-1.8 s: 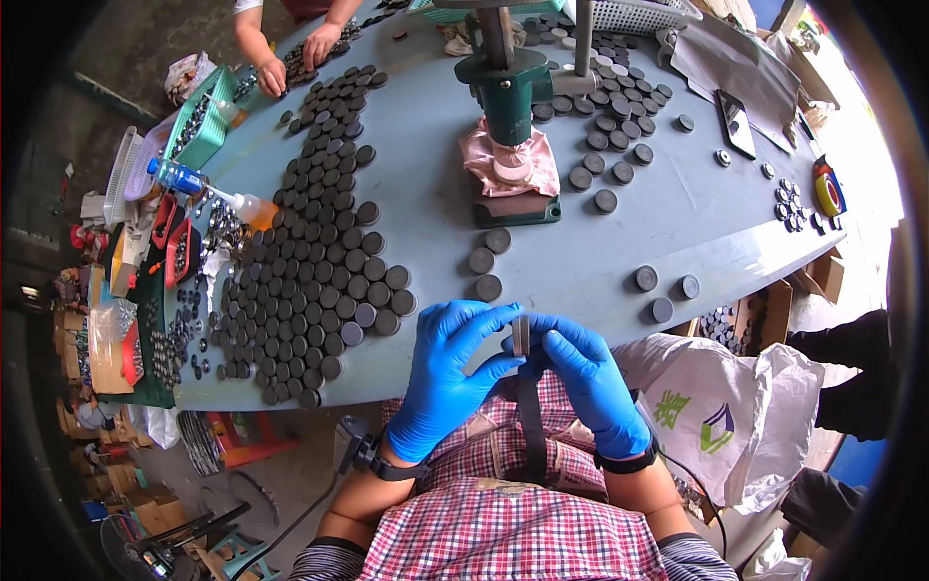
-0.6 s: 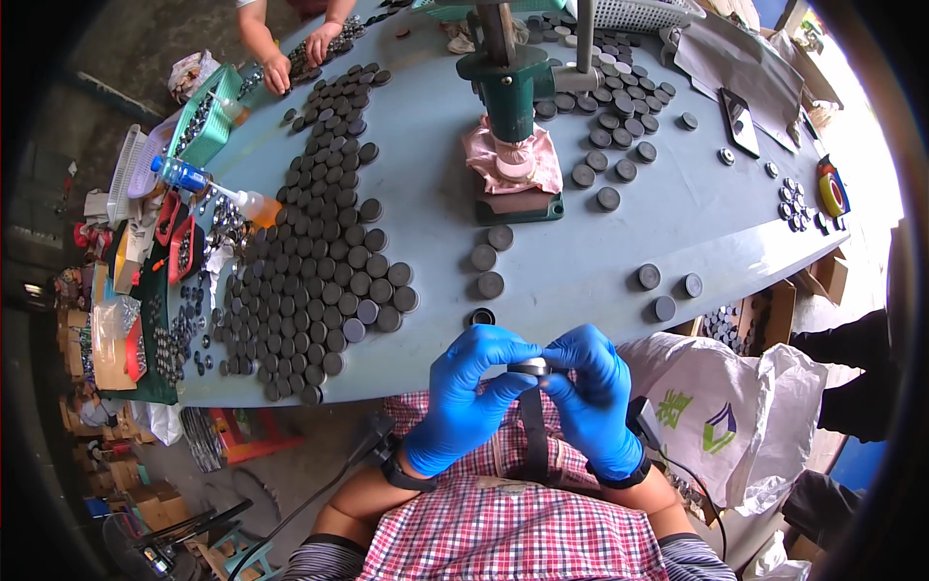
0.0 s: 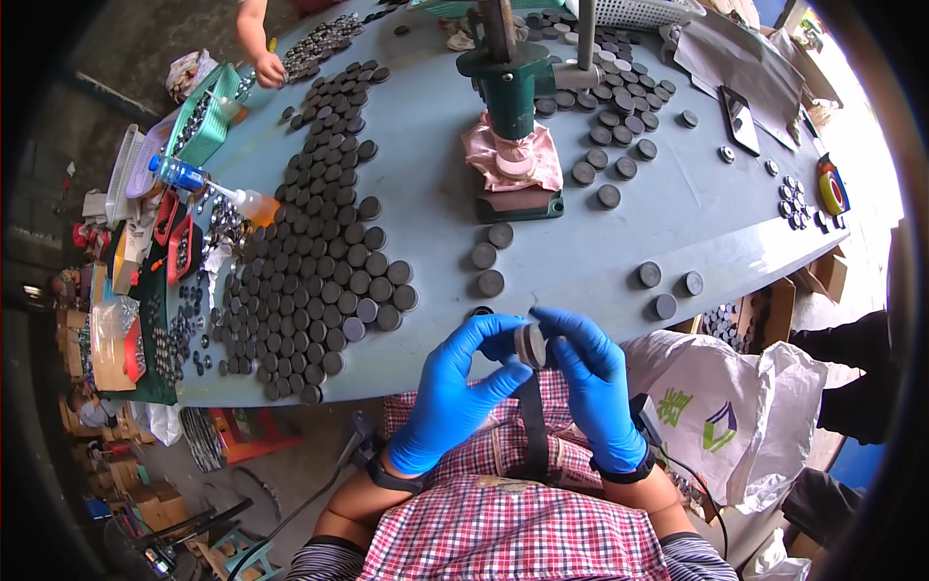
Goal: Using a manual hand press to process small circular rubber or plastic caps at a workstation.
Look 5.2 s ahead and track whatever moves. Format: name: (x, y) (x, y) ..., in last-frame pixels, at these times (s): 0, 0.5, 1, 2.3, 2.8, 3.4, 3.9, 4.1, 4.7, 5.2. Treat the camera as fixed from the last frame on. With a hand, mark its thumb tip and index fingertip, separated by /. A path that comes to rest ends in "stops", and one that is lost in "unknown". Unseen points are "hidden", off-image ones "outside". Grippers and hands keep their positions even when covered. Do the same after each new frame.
dark round cap with metal rim: (531, 346) (526, 334) (526, 336) (641, 309) stops
dark round cap with metal rim: (491, 283) (491, 283) (491, 283) (491, 283) (509, 297) (540, 335) (534, 315) (577, 253) (593, 208) (593, 208)
dark round cap with metal rim: (483, 256) (483, 256) (483, 256) (483, 256) (483, 256) (483, 256) (483, 256) (483, 256) (521, 319) (538, 340)
left hand: (535, 374)/(516, 322) (524, 360)/(507, 316) (530, 360)/(510, 315) (500, 326)/(471, 296) (512, 317)/(497, 291) (523, 356)/(524, 313) (517, 343)/(515, 300) (492, 281)/(472, 245) (522, 344)/(513, 293) (532, 365)/(528, 316)
right hand: (553, 345)/(538, 318) (573, 349)/(547, 317) (571, 356)/(543, 347) (621, 324)/(641, 285) (545, 331)/(546, 304) (552, 347)/(538, 335) (533, 332)/(535, 303) (574, 266)/(579, 244) (538, 339)/(543, 301) (557, 343)/(541, 318)

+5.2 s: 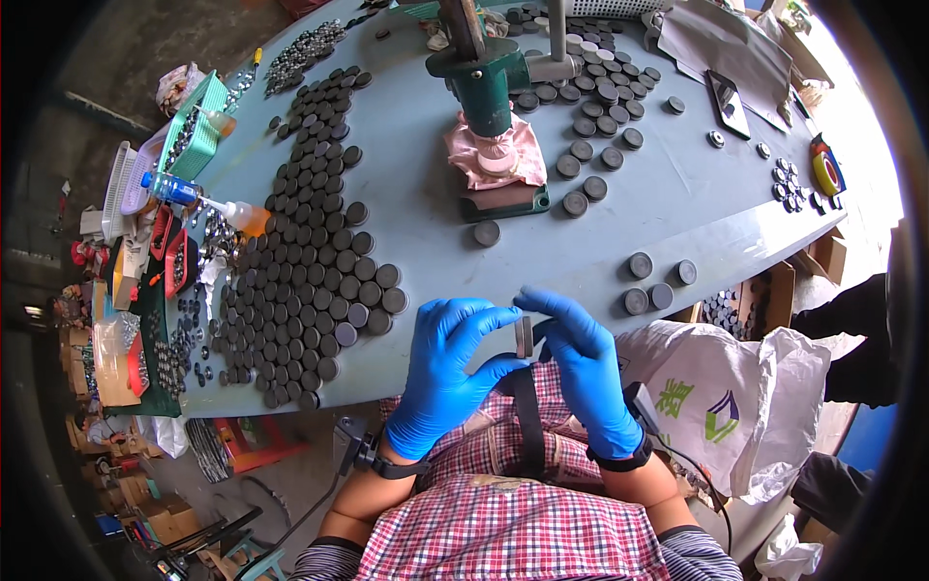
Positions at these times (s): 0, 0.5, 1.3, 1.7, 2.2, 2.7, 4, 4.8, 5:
dark round cap with metal rim: (524, 337) (525, 319) (563, 223) stops
dark round cap with metal rim: (486, 232) (486, 232) (529, 309) (537, 339) (542, 331) (514, 324) (518, 319) (519, 346) (514, 356)
left hand: (521, 363)/(514, 313) (517, 343)/(517, 301) (522, 334)/(518, 293) (505, 336)/(518, 315) (526, 353)/(528, 308) (521, 348)/(513, 310) (506, 343)/(499, 295) (511, 354)/(512, 328) (511, 366)/(506, 336)
right hand: (546, 339)/(529, 314) (524, 332)/(522, 304) (537, 299)/(524, 290) (538, 315)/(523, 310) (544, 313)/(537, 299) (560, 331)/(549, 285) (551, 348)/(530, 341) (526, 358)/(529, 324) (518, 369)/(521, 335)

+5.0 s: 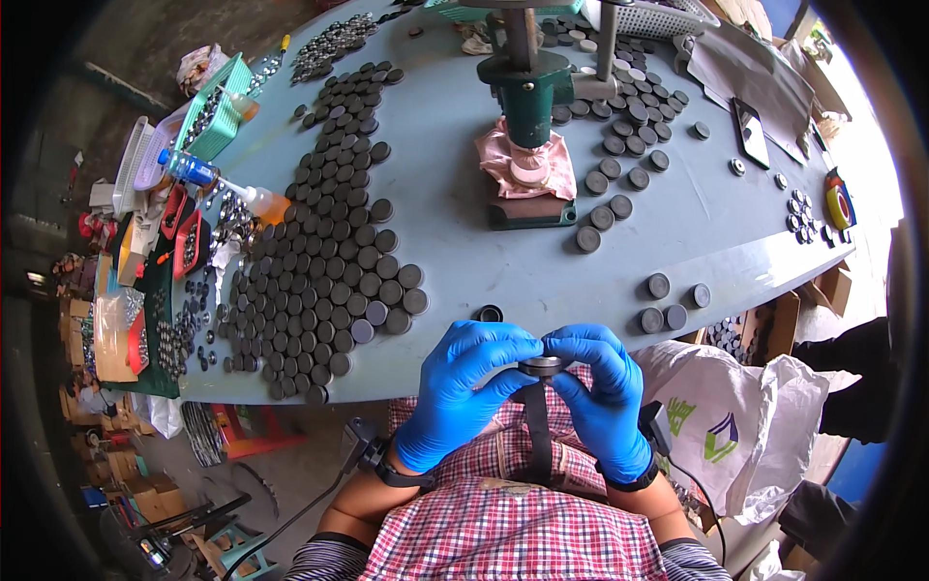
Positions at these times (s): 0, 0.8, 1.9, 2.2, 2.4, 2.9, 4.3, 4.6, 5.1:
dark round cap with metal rim: (541, 366) (540, 368) (532, 364) (529, 374) (531, 356) (541, 361) (494, 311) (493, 317) (524, 342)
left hand: (532, 375)/(531, 345) (539, 377)/(531, 354) (527, 377)/(524, 351) (524, 377)/(526, 366) (534, 373)/(529, 340) (533, 383)/(526, 336) (468, 320)/(501, 315) (463, 320)/(509, 315) (502, 349)/(523, 334)
right hand: (540, 378)/(547, 346) (535, 381)/(544, 359) (530, 379)/(538, 352) (527, 385)/(535, 369) (542, 357)/(536, 351) (561, 348)/(536, 360) (560, 386)/(539, 383) (559, 387)/(536, 385) (542, 363)/(549, 320)

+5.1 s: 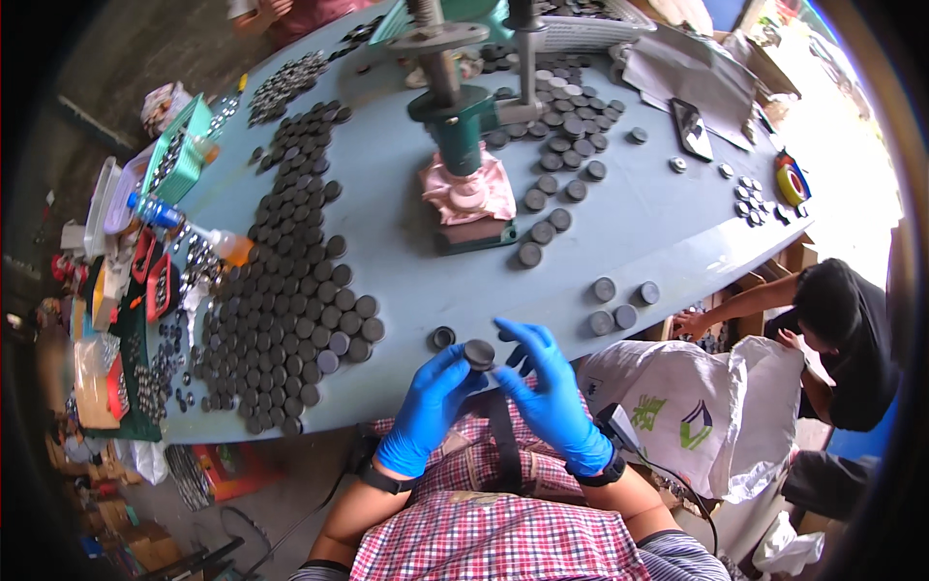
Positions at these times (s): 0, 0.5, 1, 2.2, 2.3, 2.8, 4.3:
dark round cap with metal rim: (479, 354) (534, 316) hidden hidden hidden hidden hidden
bunch of dark round caps: (569, 142) (569, 142) (569, 142) (569, 142) (569, 142) (572, 120) (418, 116)
left hand: (459, 363)/(478, 348) (476, 342)/(478, 310) (482, 358)/(494, 338) (447, 369)/(456, 354) (448, 368)/(457, 353) (447, 367)/(456, 354) (460, 388)/(465, 361)
right hand: (497, 372)/(499, 332) (519, 326)/(529, 302) (590, 272)/(599, 256) (518, 243)/(543, 190) (520, 242)/(545, 189) (513, 179)/(536, 138) (429, 128)/(422, 98)

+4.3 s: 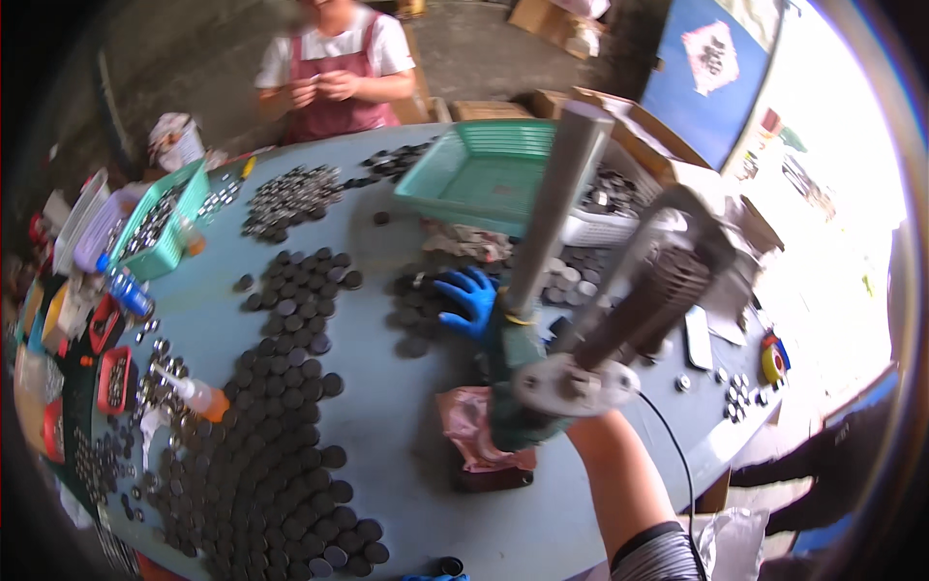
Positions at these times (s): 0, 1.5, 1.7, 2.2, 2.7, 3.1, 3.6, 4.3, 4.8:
bunch of dark round caps: (433, 305) (504, 290) (514, 299) (511, 286) (490, 287) (438, 300) stops
left hand: outside/(463, 580) outside/(454, 575) outside/(455, 576) outside/(453, 577) outside/(453, 576) outside/(455, 579) outside/(452, 578) outside/(464, 573) (458, 567)/(445, 539)
right hand: (441, 320)/(439, 281) (474, 326)/(492, 287) (541, 314)/(570, 290) (514, 296)/(538, 285) (490, 311)/(494, 292) (522, 276)/(519, 263) (542, 281)/(539, 274) (570, 305)/(565, 294) (744, 302)/(723, 242)

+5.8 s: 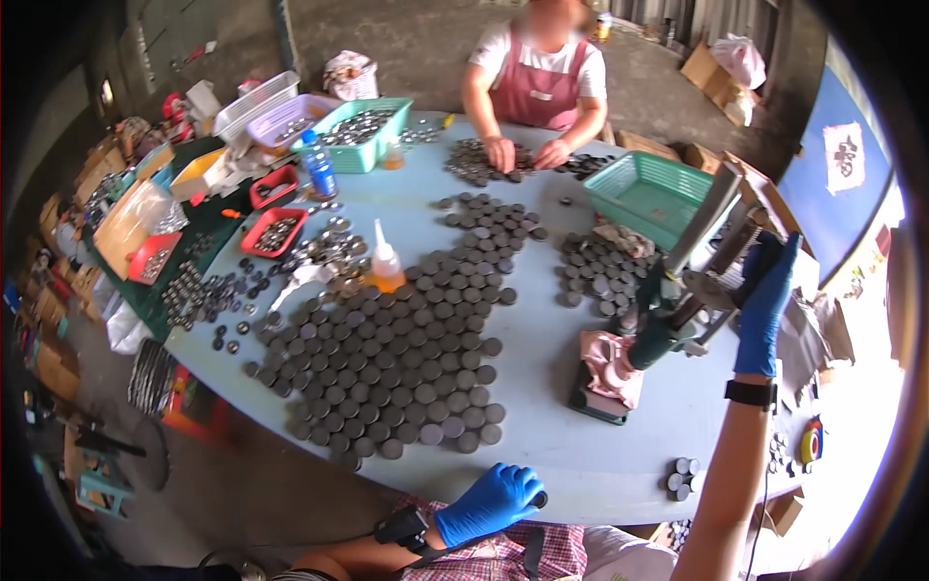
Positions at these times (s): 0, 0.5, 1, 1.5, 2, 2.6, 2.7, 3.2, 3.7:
hollow black cap shell: (537, 498) (559, 338) (535, 207) (525, 197) (514, 188) stops
press lever with black grip: (761, 269) (758, 276) (776, 291) (760, 284) (760, 282) (760, 279) (757, 281) (754, 274) (751, 270)
handful of dark round caps: hidden hidden (525, 212) (525, 212) (520, 221) (546, 289) (547, 303) (546, 366) (547, 357)
left hand: (536, 509)/(539, 491) (548, 345)/(556, 334) (534, 213)/(530, 202) (534, 262)/(538, 252) (543, 234)/(529, 211) (539, 319)/(560, 295) (537, 332)/(562, 309) (538, 404)/(568, 372) (550, 385)/(555, 358)
right hand: (793, 237)/(758, 238) (793, 245)/(759, 243) (798, 295)/(781, 267) (797, 256)/(762, 244) (793, 326)/(795, 298) (795, 255)/(765, 240) (793, 255)/(765, 241) (788, 245)/(757, 236) (788, 239)/(756, 233)

